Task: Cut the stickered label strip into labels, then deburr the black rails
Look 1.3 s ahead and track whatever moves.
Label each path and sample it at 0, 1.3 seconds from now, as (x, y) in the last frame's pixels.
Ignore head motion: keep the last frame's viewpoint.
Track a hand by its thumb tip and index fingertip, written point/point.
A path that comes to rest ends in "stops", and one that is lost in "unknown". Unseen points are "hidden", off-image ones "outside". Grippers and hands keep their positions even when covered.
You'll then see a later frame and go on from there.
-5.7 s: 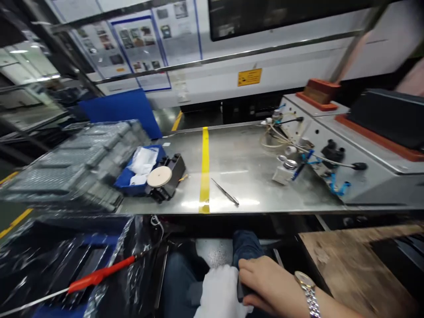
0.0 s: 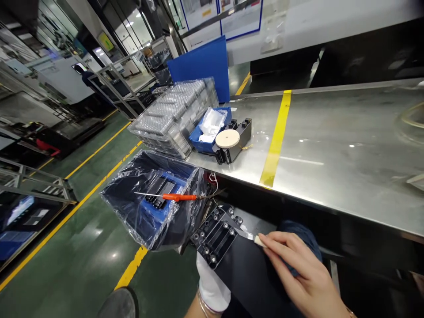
left hand: (200, 251)/(219, 241) (218, 262)/(238, 245)
right hand: (271, 254)/(259, 239) (273, 245)/(262, 231)

